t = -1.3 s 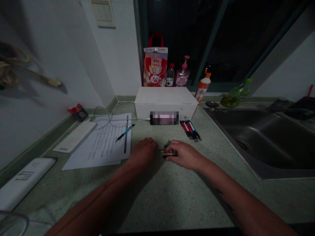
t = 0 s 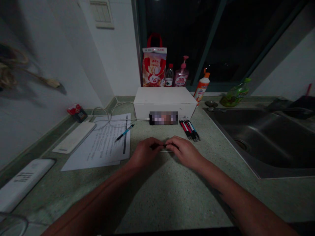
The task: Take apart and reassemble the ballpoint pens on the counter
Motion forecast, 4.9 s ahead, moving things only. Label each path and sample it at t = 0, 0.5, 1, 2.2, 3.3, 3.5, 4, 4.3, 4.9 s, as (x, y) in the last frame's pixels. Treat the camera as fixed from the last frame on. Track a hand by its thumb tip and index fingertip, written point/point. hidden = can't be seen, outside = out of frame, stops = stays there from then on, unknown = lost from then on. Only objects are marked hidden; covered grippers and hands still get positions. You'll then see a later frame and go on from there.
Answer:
black pen grip section: (166, 146) (168, 143) (165, 143) (172, 162) stops
thin white ink refill: (166, 151) (166, 151) (166, 151) (166, 151) (166, 151) (166, 151) (170, 153) (172, 154) (170, 152)
left hand: (160, 147)/(163, 146) (160, 146)/(162, 145) (159, 144)/(161, 143) (164, 160)/(167, 160) (156, 150)/(159, 153) (159, 151)/(160, 154) (164, 148)/(165, 151) (164, 149)/(164, 150) (160, 147)/(161, 149)
right hand: (167, 146)/(165, 147) (166, 146)/(165, 142) (167, 144)/(167, 147) (174, 151)/(174, 153) (176, 151)/(175, 153) (174, 152)/(172, 154) (172, 145)/(171, 145) stops

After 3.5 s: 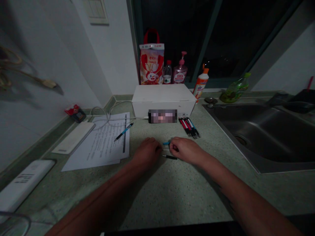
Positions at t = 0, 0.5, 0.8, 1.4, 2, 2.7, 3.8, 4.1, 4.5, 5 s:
blue ballpoint pen: (167, 143) (169, 143) (169, 143) (169, 144) (170, 142) (173, 139) (173, 135) (173, 136) (171, 136) (168, 141)
black pen grip section: (171, 157) (171, 157) (171, 157) (171, 157) (171, 157) (171, 157) (172, 159) (170, 154) (155, 134) (161, 141)
thin white ink refill: (166, 149) (169, 150) (171, 151) (169, 149) (165, 149) (164, 144) (166, 132) (165, 134) (164, 135) hidden
left hand: (158, 149)/(160, 152) (163, 146)/(165, 149) (164, 147)/(164, 148) (160, 145)/(161, 147) (162, 143)/(163, 142) (153, 143)/(155, 145) (169, 158)/(169, 158) (165, 151)/(166, 152) (151, 136)/(154, 136) (156, 141)/(159, 141)
right hand: (173, 150)/(172, 151) (172, 143)/(171, 143) (173, 143)/(172, 143) (174, 143)/(172, 144) (169, 144)/(167, 143) (173, 140)/(173, 139) (174, 137)/(168, 133) (174, 137)/(168, 134) (174, 138)/(168, 135) (170, 142)/(168, 140)

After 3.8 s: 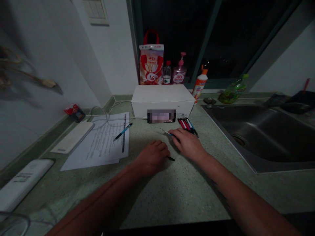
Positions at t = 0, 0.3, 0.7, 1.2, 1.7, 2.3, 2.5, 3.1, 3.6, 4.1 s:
blue ballpoint pen: (172, 135) (171, 136) (170, 136) (167, 140) (165, 141) (165, 140) (165, 140) (164, 141) (165, 141) (169, 137)
black pen grip section: (171, 159) (168, 153) (154, 134) (160, 141) (159, 141) (159, 140) (160, 140) (159, 140) (160, 141) (165, 145)
left hand: (167, 158)/(168, 158) (164, 151)/(164, 151) (150, 136)/(153, 136) (155, 141)/(158, 141) (157, 142)/(158, 139) (157, 140)/(157, 139) (157, 139)/(156, 139) (157, 140)/(157, 140) (156, 141)/(157, 142) (163, 148)/(162, 148)
right hand: (172, 137)/(167, 133) (173, 137)/(167, 134) (173, 138)/(167, 135) (169, 142)/(166, 140) (166, 142)/(164, 142) (166, 141)/(163, 141) (166, 141)/(163, 141) (166, 141)/(164, 141) (167, 141)/(163, 143) (172, 130)/(172, 125)

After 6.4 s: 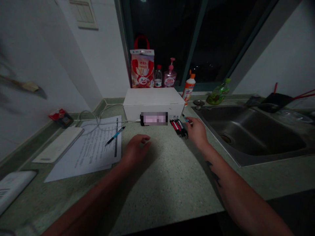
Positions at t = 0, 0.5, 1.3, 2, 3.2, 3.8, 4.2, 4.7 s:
blue ballpoint pen: (187, 119) (184, 126) stops
blue ballpoint pen: (116, 135) (121, 129) (157, 143) (161, 142) (159, 145) (167, 135) (163, 137) (162, 142)
black pen grip section: (110, 141) hidden hidden (154, 143) (153, 144) (142, 136) (154, 153) (156, 156)
thin white ink refill: hidden hidden hidden hidden hidden (153, 132) (165, 152) (166, 155)
left hand: (148, 143)/(149, 140) (122, 135)/(122, 130) (151, 147)/(156, 145) (148, 143)/(149, 144) (150, 145)/(151, 148) (142, 138)/(144, 137) (153, 155)/(154, 154) (152, 152)/(152, 151)
right hand: (186, 123)/(184, 119) (187, 127)/(184, 125) (157, 146)/(155, 146) (161, 144)/(159, 144) (159, 147)/(158, 147) (166, 136)/(164, 135) (165, 137)/(161, 135) (166, 143)/(160, 142)

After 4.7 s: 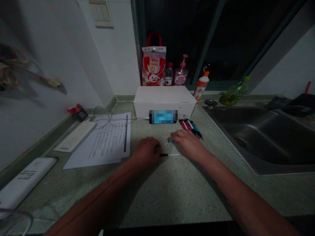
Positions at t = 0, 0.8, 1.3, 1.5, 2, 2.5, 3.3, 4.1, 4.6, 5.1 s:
black pen grip section: (164, 155) (164, 154) (154, 143) (156, 146) (156, 145) (162, 145) (167, 141) (166, 142) (167, 152) (169, 158)
thin white ink refill: (174, 155) (173, 156) (170, 142) (167, 145) (169, 149) (169, 150) stops
left hand: (160, 150)/(160, 149) (162, 155)/(163, 155) (155, 144)/(158, 144) (157, 146)/(159, 145) (157, 145)/(158, 145) (164, 149)/(166, 141) (160, 143)/(162, 147) (161, 144)/(163, 147) (153, 141)/(158, 141) (152, 146)/(156, 148)
right hand: (174, 142)/(168, 140) (167, 144)/(168, 145) (176, 141)/(175, 143) (174, 144)/(172, 145) (176, 148)/(175, 149) (166, 149)/(162, 146) (168, 143)/(166, 140) (168, 142)/(165, 144) (166, 155)/(164, 154) (167, 162)/(166, 156)

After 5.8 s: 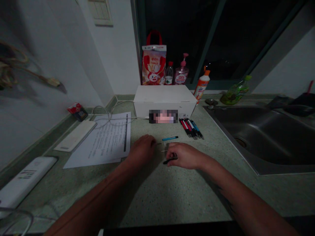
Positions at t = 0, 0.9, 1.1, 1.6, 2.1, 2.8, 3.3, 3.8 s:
black pen grip section: (169, 160) (169, 142) (166, 143) (166, 142) (166, 142) (169, 141) (167, 141) (172, 152)
left hand: (154, 144)/(156, 145) (162, 144)/(162, 144) (163, 143)/(162, 143) (163, 144)/(163, 144) (162, 143)/(162, 143) (161, 142)/(162, 142) (162, 142)/(162, 143) (163, 152)/(165, 152)
right hand: (168, 165)/(168, 160) (168, 145)/(169, 144) (168, 143)/(166, 144) (168, 142)/(166, 146) (167, 142)/(166, 145) (167, 142)/(166, 140) (168, 142)/(167, 143) (170, 143)/(170, 145)

